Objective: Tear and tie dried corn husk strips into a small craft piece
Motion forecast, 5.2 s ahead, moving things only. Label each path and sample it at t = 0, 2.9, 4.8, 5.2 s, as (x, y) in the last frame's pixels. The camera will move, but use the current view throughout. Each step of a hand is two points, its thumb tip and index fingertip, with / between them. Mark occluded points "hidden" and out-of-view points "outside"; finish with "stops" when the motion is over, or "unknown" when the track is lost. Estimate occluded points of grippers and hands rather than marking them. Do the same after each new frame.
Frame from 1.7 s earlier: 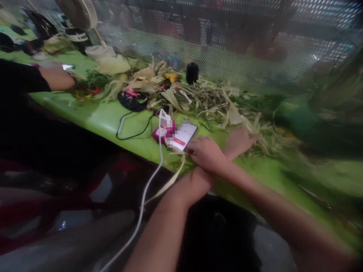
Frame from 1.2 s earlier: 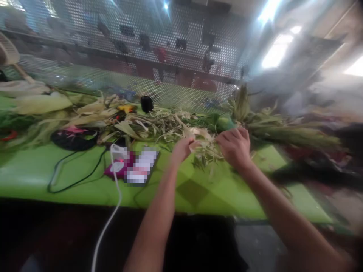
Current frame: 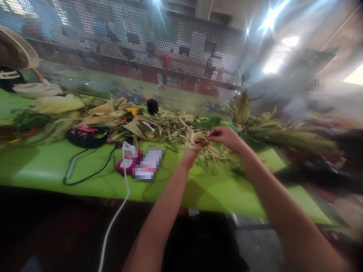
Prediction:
dried corn husk strip craft piece: (200, 138) (193, 139) (184, 135) (188, 133)
left hand: (209, 142)/(206, 142) (200, 139)/(198, 139) unknown
right hand: (207, 139)/(208, 138) (197, 133)/(198, 132) (190, 133)/(186, 135) (193, 135)/(193, 134)

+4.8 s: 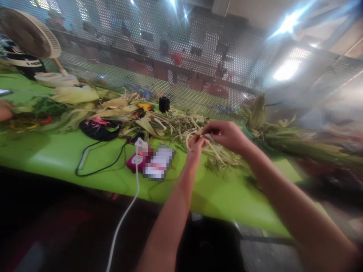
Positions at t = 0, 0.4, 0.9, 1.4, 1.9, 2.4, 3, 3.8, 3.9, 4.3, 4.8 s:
right hand: (206, 135)/(203, 136) (211, 137)/(209, 136) (213, 138)/(210, 136) (216, 139)/(208, 136) (216, 140)/(208, 137) (214, 140)/(208, 137) (214, 146)/(209, 140) (213, 133)/(215, 135) (213, 133)/(215, 135) (210, 134)/(214, 136) (219, 143)/(216, 140)

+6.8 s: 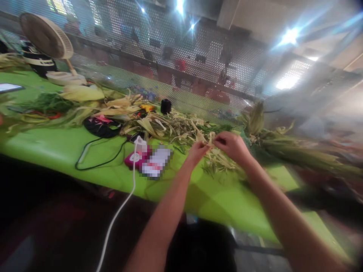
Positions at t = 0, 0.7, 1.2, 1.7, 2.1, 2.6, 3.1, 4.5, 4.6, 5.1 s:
dried corn husk strip craft piece: (208, 141) (207, 142) (203, 141) (199, 140) (200, 139) (198, 141) (207, 141) (211, 142) stops
left hand: (211, 146)/(209, 149) (211, 148)/(206, 152) (214, 152)/(213, 150) (203, 138)/(200, 140) (204, 138)/(201, 140) (201, 137)/(199, 138) (209, 142)/(207, 144) (211, 143)/(211, 145) (211, 144)/(210, 145) (211, 142)/(208, 145)
right hand: (215, 142)/(215, 143) (215, 143)/(214, 145) (210, 146)/(206, 146) (195, 153)/(195, 151) (195, 149)/(195, 150) (203, 168)/(204, 169) (215, 140)/(216, 144) stops

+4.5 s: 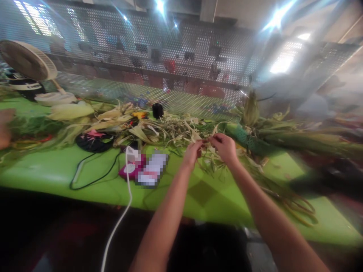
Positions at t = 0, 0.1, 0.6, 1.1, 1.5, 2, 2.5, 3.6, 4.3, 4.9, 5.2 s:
dried corn husk strip craft piece: (205, 140) (205, 140) (206, 138) (208, 141) (211, 145) (210, 144) (208, 142) (205, 142) (203, 145) (210, 144) (208, 142)
left hand: (205, 142)/(206, 143) (205, 143)/(205, 143) (205, 141)/(203, 144) (210, 142)/(208, 143) (217, 153)/(213, 155) (215, 150)/(212, 151) (215, 149)/(213, 151) (205, 142)/(205, 142) (203, 142)/(202, 142) (212, 147)/(210, 147) (211, 145)/(208, 144)
right hand: (209, 137)/(211, 143) (210, 136)/(212, 141) (210, 137)/(211, 141) (208, 141)/(209, 142) (211, 138)/(215, 141) (213, 141)/(215, 143) (210, 142)/(211, 142) (213, 144)/(212, 139) (204, 154)/(206, 161) (213, 138)/(218, 144) (214, 137)/(216, 135)

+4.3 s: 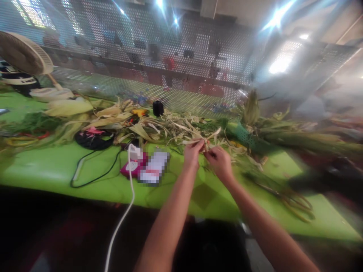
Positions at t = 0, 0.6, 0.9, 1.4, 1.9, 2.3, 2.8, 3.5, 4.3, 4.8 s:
dried corn husk strip craft piece: (205, 144) (212, 142) (211, 140) (209, 140) (205, 137) (202, 135) (202, 135) (197, 133) stops
left hand: (206, 140)/(204, 140) (215, 145)/(212, 145) (213, 143)/(210, 143) (214, 145)/(209, 142) (208, 141)/(204, 138) (203, 139)/(200, 136) (203, 138)/(200, 137) (200, 135)/(197, 136) (194, 133)/(192, 133) (197, 133)/(194, 135)
right hand: (206, 153)/(208, 159) (215, 136)/(220, 143) (216, 136)/(219, 133) (212, 132)/(210, 131) (211, 130)/(210, 129) (212, 128)/(210, 127) (202, 131)/(206, 134) (195, 124)/(197, 129) (200, 139)/(202, 139) (199, 142)/(201, 143)

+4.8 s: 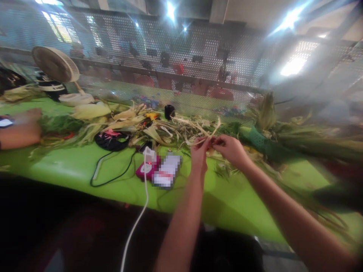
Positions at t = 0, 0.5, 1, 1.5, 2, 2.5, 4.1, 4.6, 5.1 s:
dried corn husk strip craft piece: (209, 138) (210, 138) (213, 139) (218, 140) (216, 141) (220, 142) (208, 138) (217, 141) (216, 143)
left hand: (212, 138)/(208, 139) (212, 139)/(207, 139) (213, 139)/(212, 140) (221, 143)/(216, 142) (216, 141)/(214, 142) (224, 144)/(220, 145) (216, 145)/(214, 148) (219, 144)/(218, 141) (219, 142)/(217, 145)
right hand: (213, 146)/(215, 148) (210, 148)/(213, 148) (214, 139)/(216, 141) (218, 136)/(221, 140) (219, 143)/(221, 144) (221, 140)/(223, 142) (213, 146)/(209, 147) (223, 146)/(224, 145) (225, 148)/(224, 139)

